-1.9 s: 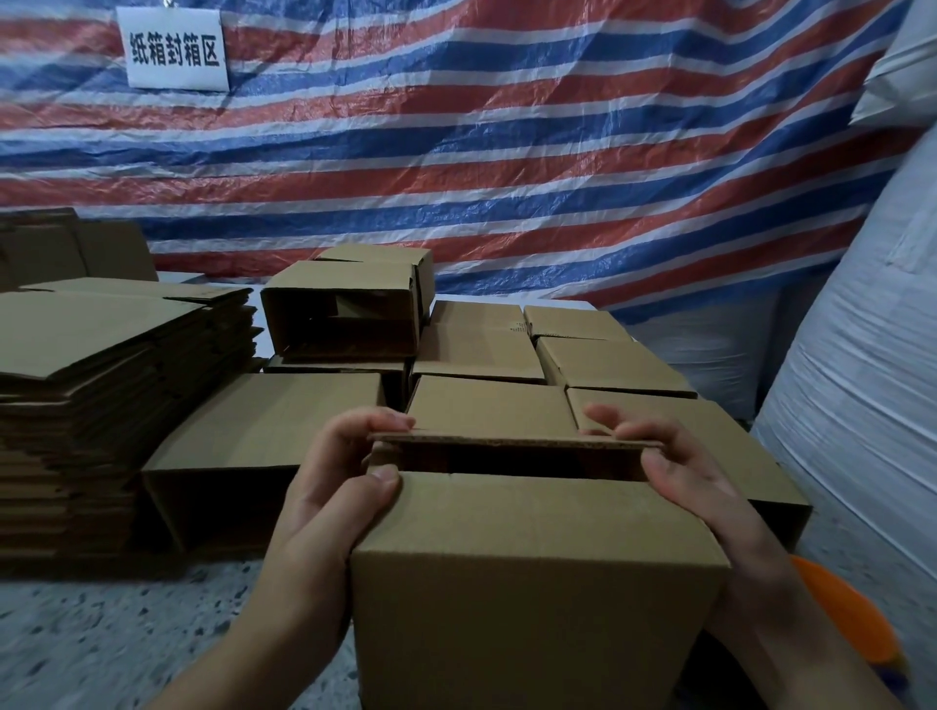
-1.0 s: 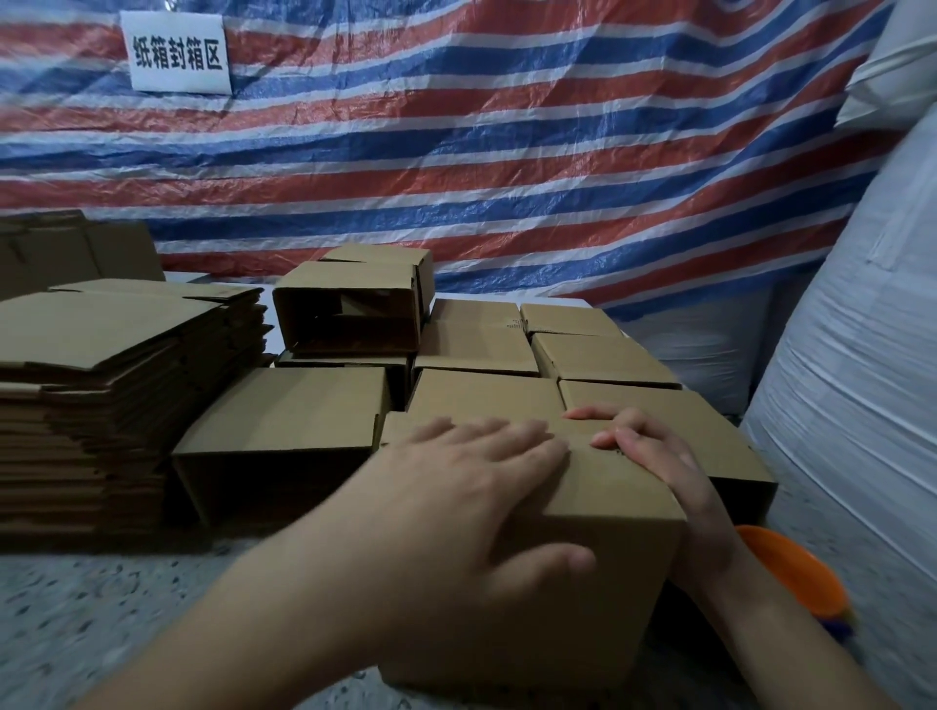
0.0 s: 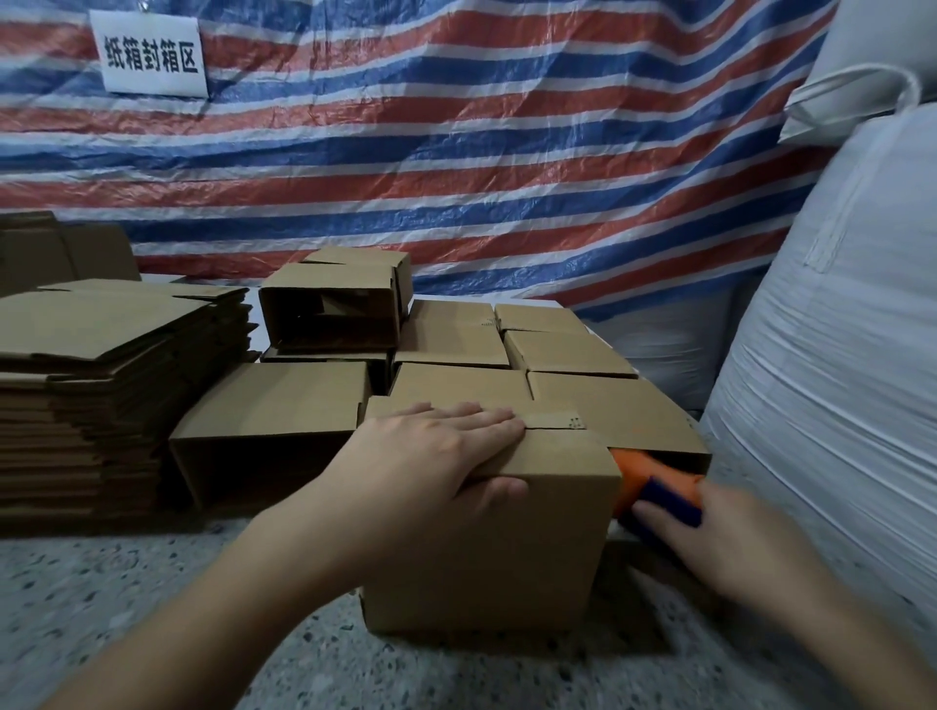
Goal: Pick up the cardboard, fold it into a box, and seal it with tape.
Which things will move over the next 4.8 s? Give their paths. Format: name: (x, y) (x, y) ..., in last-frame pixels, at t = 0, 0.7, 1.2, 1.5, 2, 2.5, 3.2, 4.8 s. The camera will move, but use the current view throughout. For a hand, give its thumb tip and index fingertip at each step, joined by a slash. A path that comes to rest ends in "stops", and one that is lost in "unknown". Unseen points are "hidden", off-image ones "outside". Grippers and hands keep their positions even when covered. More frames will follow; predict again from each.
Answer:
orange and blue tape dispenser: (662, 501) (536, 338) (520, 351) (523, 351) (558, 353) (565, 371) (528, 375) (516, 382)
left hand: (533, 471)/(546, 394) (529, 483)/(531, 397) (402, 327)/(438, 357) (428, 335)/(442, 344) (401, 360)/(401, 335) (371, 361)/(347, 347) (353, 408)/(348, 397) (370, 420)/(372, 437)
right hand: (628, 498)/(678, 525) (482, 270)/(502, 297) (472, 290)/(513, 330) (479, 289)/(516, 332) (474, 306)/(528, 341) (481, 333)/(543, 345) (455, 358)/(527, 355) (451, 377)/(501, 364)

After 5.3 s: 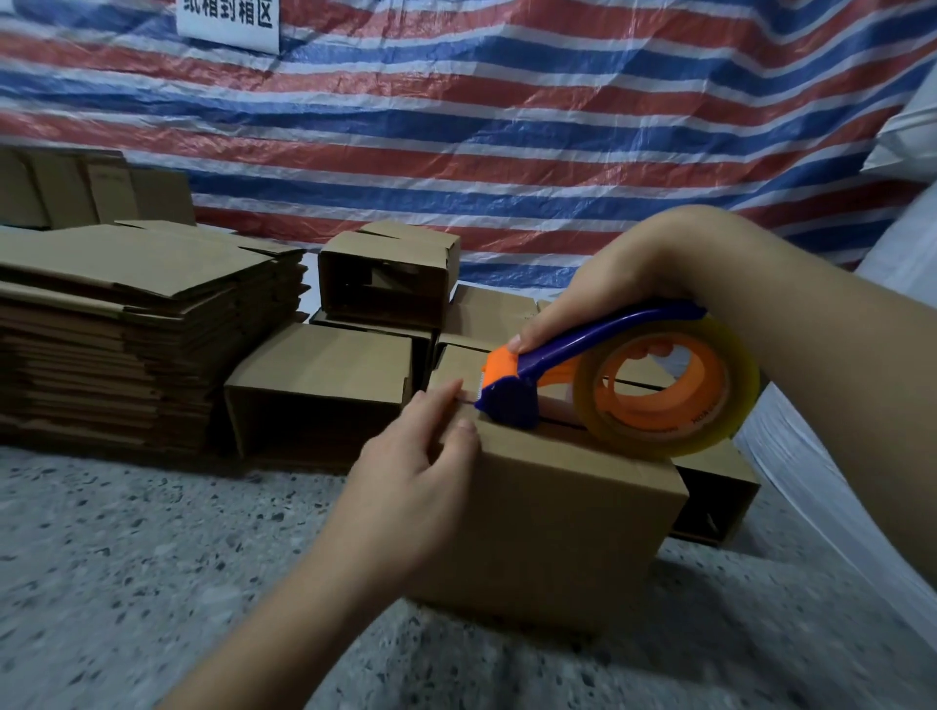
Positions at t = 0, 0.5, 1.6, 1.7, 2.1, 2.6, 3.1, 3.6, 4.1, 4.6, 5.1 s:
brown cardboard box: (548, 520) (543, 513) (544, 518) (544, 518) (539, 520) (539, 521) (544, 518) (542, 517) (557, 513) (611, 527) (594, 375)
orange and blue tape dispenser: (731, 391) (842, 406) (863, 488) (862, 486) outside (760, 575) (875, 625) stops
left hand: (480, 410)/(470, 352) (480, 411)/(473, 357) (662, 506)/(654, 413) (679, 511)/(657, 423) (682, 523)/(676, 426) (685, 519)/(677, 424) (679, 520)/(660, 381) (634, 361)/(594, 311) (456, 433)/(437, 370) (463, 401)/(476, 396) (460, 295)/(458, 296)

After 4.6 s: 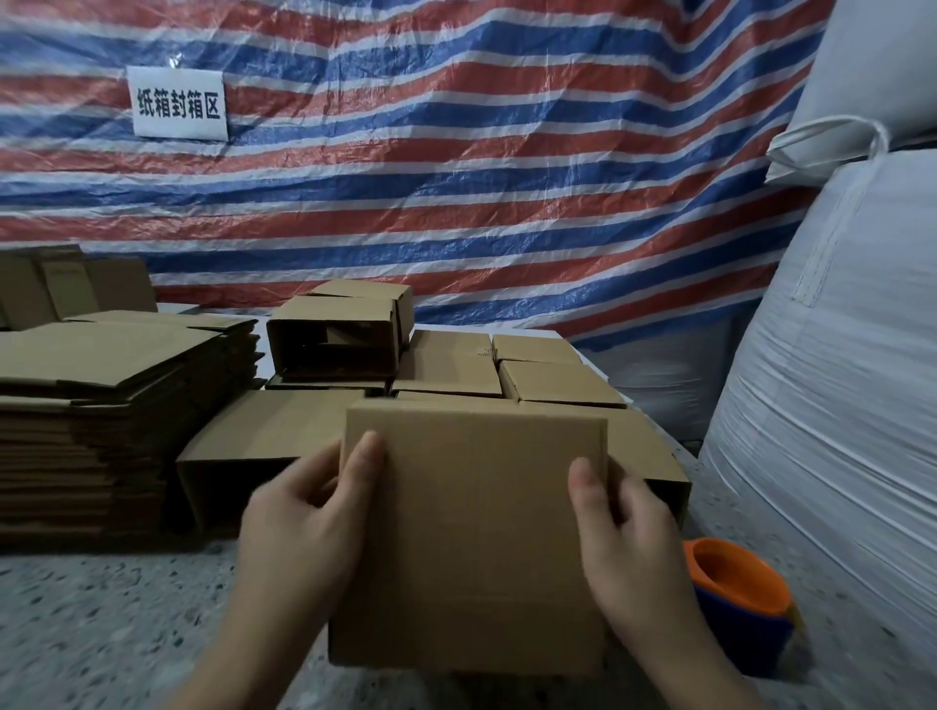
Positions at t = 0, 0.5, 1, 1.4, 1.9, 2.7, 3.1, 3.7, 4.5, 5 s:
brown cardboard box: (471, 534) (474, 419) (475, 278) (463, 276) (451, 317) (435, 307) stops
brown cardboard box: (100, 348) (100, 348) (100, 348) (100, 348) (100, 348) (100, 348) (100, 348) (42, 361) (380, 309) (441, 476)
left hand: (368, 446)/(386, 439) (378, 351)/(383, 350) (424, 235)/(421, 244) (428, 239)/(425, 250) (437, 290)/(424, 276) (320, 231)/(316, 251) (190, 337)/(160, 314) (161, 385)/(154, 382) (290, 148)/(299, 164) (346, 355)/(341, 361)
right hand: (585, 452)/(548, 469) (553, 334)/(550, 410) (534, 247)/(522, 263) (510, 263)/(506, 268) (489, 289)/(491, 305) (475, 241)/(468, 265) (416, 283)/(434, 301) (398, 319)/(406, 357) (541, 162)/(522, 204) (569, 353)/(539, 378)

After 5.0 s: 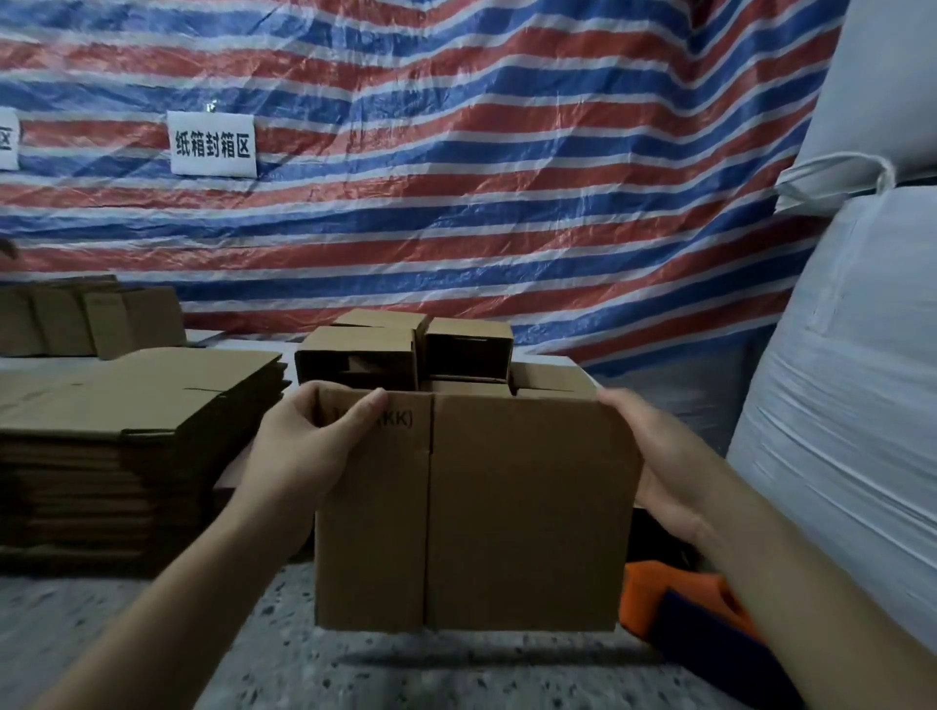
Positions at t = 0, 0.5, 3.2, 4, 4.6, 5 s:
brown cardboard box: (471, 509) (473, 544) (495, 573) (493, 575) stops
left hand: (384, 394)/(376, 397) (384, 430)/(371, 439) (399, 471)/(419, 500) (360, 475)/(430, 502) (395, 506)/(409, 483) (395, 509)/(380, 418)
right hand: (589, 390)/(560, 413) (590, 426)/(556, 444) (614, 475)/(574, 487) (566, 494)/(555, 468) (596, 463)/(554, 469) (569, 501)/(562, 429)

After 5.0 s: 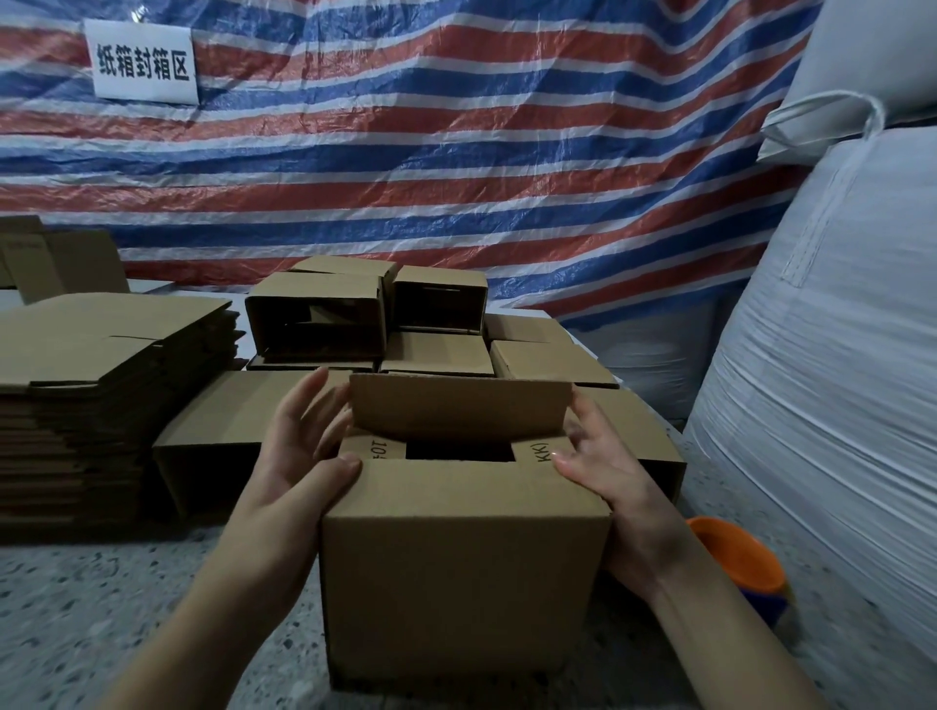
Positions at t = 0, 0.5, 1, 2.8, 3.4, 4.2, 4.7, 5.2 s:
brown cardboard box: (461, 539) (463, 557) (466, 558) hidden (482, 547) stops
left hand: (355, 463)/(334, 362) (356, 455)/(388, 463) (519, 527)/(531, 431) unknown
right hand: (548, 451)/(542, 374) (553, 452)/(549, 467) (546, 456)/(543, 461) unknown

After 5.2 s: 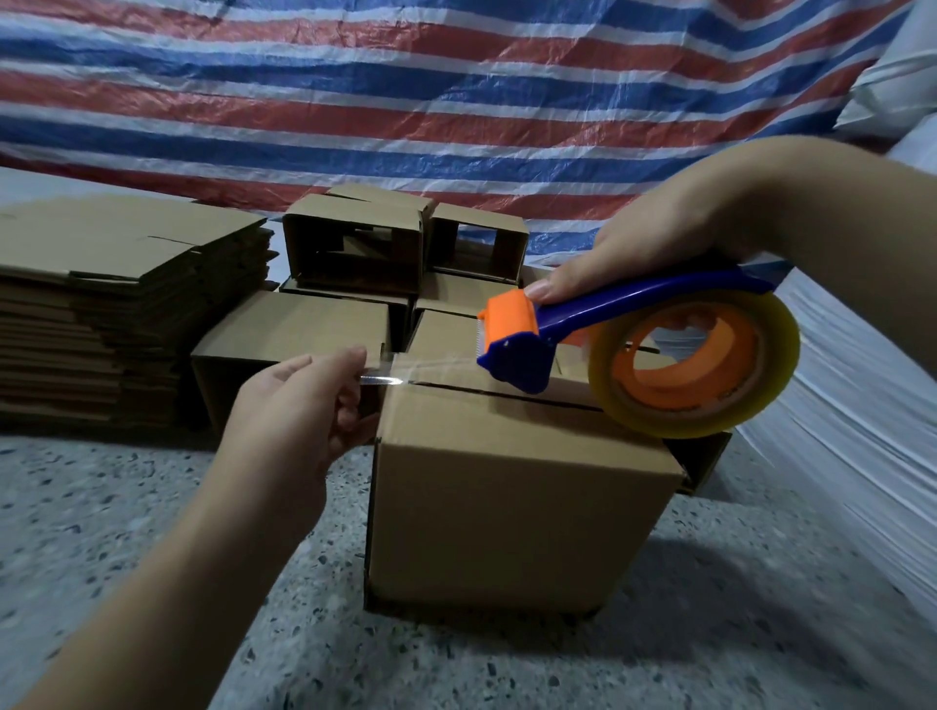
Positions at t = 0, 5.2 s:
brown cardboard box: (512, 490) (456, 482)

